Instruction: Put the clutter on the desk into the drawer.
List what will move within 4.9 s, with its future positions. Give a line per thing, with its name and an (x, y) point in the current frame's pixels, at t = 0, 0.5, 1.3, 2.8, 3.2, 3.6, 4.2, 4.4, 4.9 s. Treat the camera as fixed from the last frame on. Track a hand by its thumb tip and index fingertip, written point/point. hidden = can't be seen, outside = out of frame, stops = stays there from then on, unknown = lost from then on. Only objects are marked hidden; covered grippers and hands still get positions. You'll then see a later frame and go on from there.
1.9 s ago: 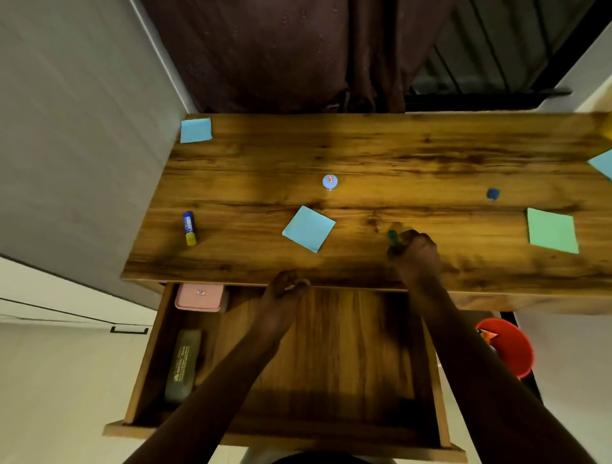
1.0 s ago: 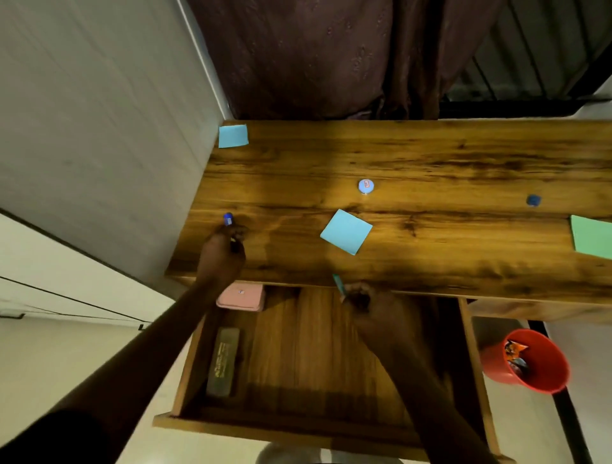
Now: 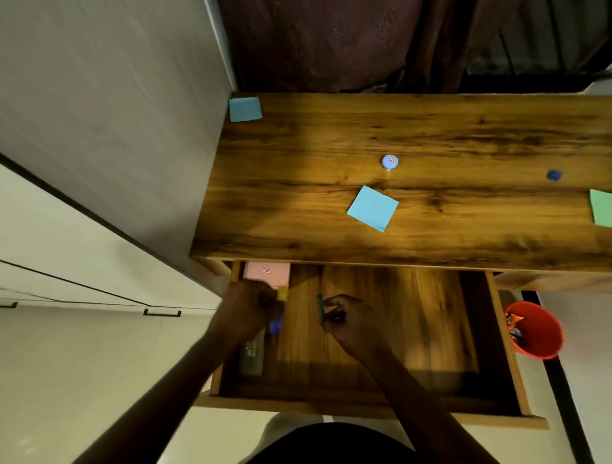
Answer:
teal pen-like stick: (320, 307) (301, 332) (300, 344) hidden hidden hidden (303, 345) stops
blue and yellow glue stick: (278, 309) (283, 346) (281, 349) hidden hidden hidden (294, 344) stops
small round light blue case: (389, 162) (389, 162) (389, 162) (389, 162) (389, 162) (389, 162) (389, 165) (386, 167) (332, 266)
small dark blue sharpener: (554, 175) (554, 175) (554, 175) (554, 175) (559, 175) (528, 196) (474, 234) (458, 248) (379, 287)
left hand: (282, 308)/(278, 306) (285, 322)/(279, 313) (286, 327)/(277, 315) (486, 223)/(474, 214) (497, 204)/(486, 196) (465, 199)/(454, 185) (395, 169)/(395, 156) (390, 172)/(391, 161) (344, 274)/(341, 256)
right hand: (322, 322)/(324, 307) (300, 340)/(305, 327) (297, 341)/(309, 324) (542, 224)/(546, 214) (546, 184)/(562, 174) (553, 169)/(548, 179) (481, 237)/(484, 218) (462, 252)/(463, 236) (378, 298)/(375, 278)

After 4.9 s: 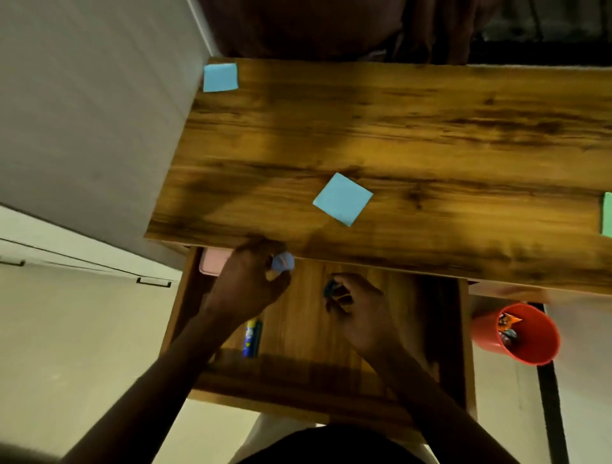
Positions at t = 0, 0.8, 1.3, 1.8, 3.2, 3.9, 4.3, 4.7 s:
teal pen-like stick: (258, 338) (258, 338) (258, 338) (256, 340) (270, 339) stops
small round light blue case: (282, 262) (254, 294) stops
small dark blue sharpener: (331, 289) (280, 289) stops
left hand: (289, 274)/(288, 254) (245, 298)/(249, 289) (238, 310)/(242, 294) (239, 326)/(241, 310) (245, 326)/(249, 309) (317, 318)/(319, 307) (353, 279)/(357, 265) (354, 211)/(340, 194)
right hand: (327, 302)/(327, 279) (272, 296)/(273, 278) (273, 310)/(277, 284) (249, 361)/(261, 321) (261, 359)/(275, 315) (349, 335)/(353, 322) (443, 331)/(444, 317) (443, 319)/(443, 305)

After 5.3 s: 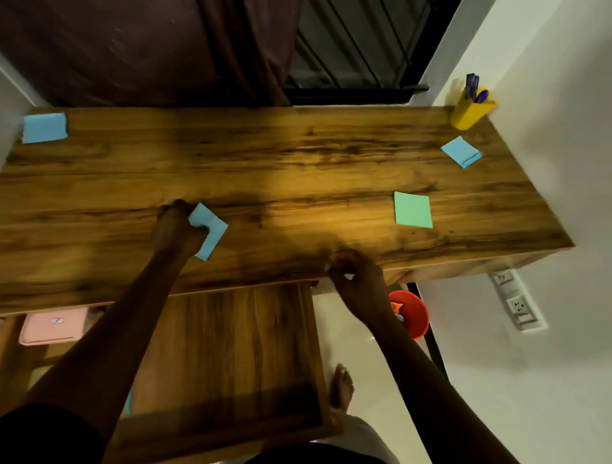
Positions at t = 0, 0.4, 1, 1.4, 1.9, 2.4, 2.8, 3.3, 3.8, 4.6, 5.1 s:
blue sticky note pad: (209, 230) (307, 231) (341, 265) (316, 283) (244, 336) (221, 376) (241, 386) (245, 395) (245, 384) stops
green sticky note pad: (413, 209) (407, 203) (395, 217) (390, 230) (302, 302) (277, 379) (289, 389) (288, 388) (288, 377) stops
left hand: (207, 231)/(189, 210) (309, 227)/(297, 211) (346, 260)/(328, 245) (318, 276)/(299, 264) (231, 328)/(221, 316) (203, 370)/(202, 358) (218, 382)/(223, 362) (225, 381)/(230, 365) (256, 343)/(256, 327) (429, 219)/(420, 201) (461, 202)/(451, 181)
right hand: (329, 268)/(331, 262) (402, 217)/(405, 204) (405, 230)/(412, 194) (402, 234)/(415, 202) (310, 294)/(305, 283) (272, 372)/(267, 364) (284, 367)/(277, 357) (285, 357)/(274, 348) (274, 331)/(276, 324) (459, 204)/(457, 195) (470, 167)/(482, 153)

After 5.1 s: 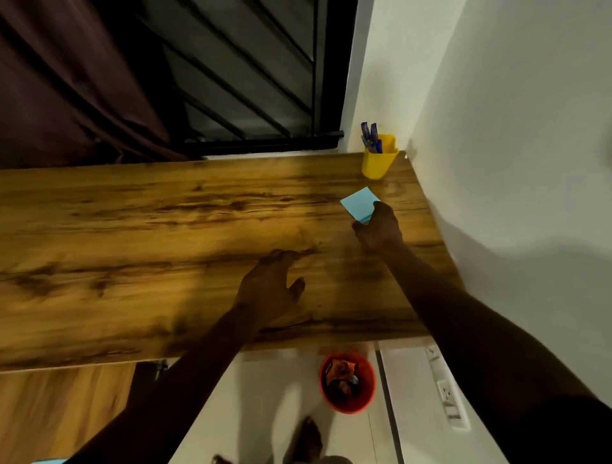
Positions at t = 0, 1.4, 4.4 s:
blue sticky note pad: (361, 205) (327, 232) hidden
left hand: (303, 277)/(299, 250) (250, 295)/(244, 271) unknown
right hand: (352, 227)/(373, 209) (319, 240)/(342, 221) unknown

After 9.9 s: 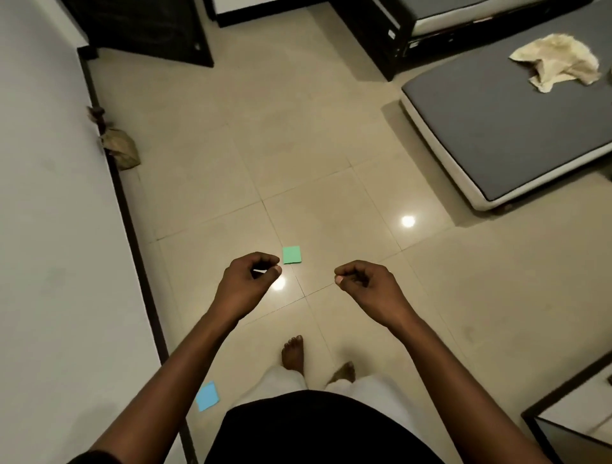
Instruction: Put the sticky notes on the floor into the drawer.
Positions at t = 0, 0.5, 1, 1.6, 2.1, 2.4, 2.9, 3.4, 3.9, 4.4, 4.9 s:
green sticky note pad: (292, 255) (292, 255) (292, 255) (289, 255) (284, 266) (263, 292) (240, 360) (237, 366) (229, 361) (175, 374) outside
blue sticky note pad: (207, 396) (207, 396) (207, 396) (207, 396) (207, 396) (207, 396) (206, 393) (209, 392) (231, 380) (179, 421) outside
left hand: (278, 266)/(279, 261) (265, 250)/(266, 247) (281, 274)/(281, 273) (270, 301)/(269, 298) (267, 298)/(266, 297) (255, 323)/(253, 320) (215, 389)/(201, 394) (219, 390)/(198, 406) (224, 388)/(218, 391) (157, 448)/(145, 442) outside
right hand: (339, 279)/(337, 275) (296, 233)/(293, 227) (297, 248)/(295, 239) (293, 261)/(290, 245) (286, 264)/(286, 260) (264, 290)/(264, 287) (240, 358)/(240, 354) (237, 365)/(239, 361) (230, 360)/(232, 355) (172, 369)/(174, 367) outside

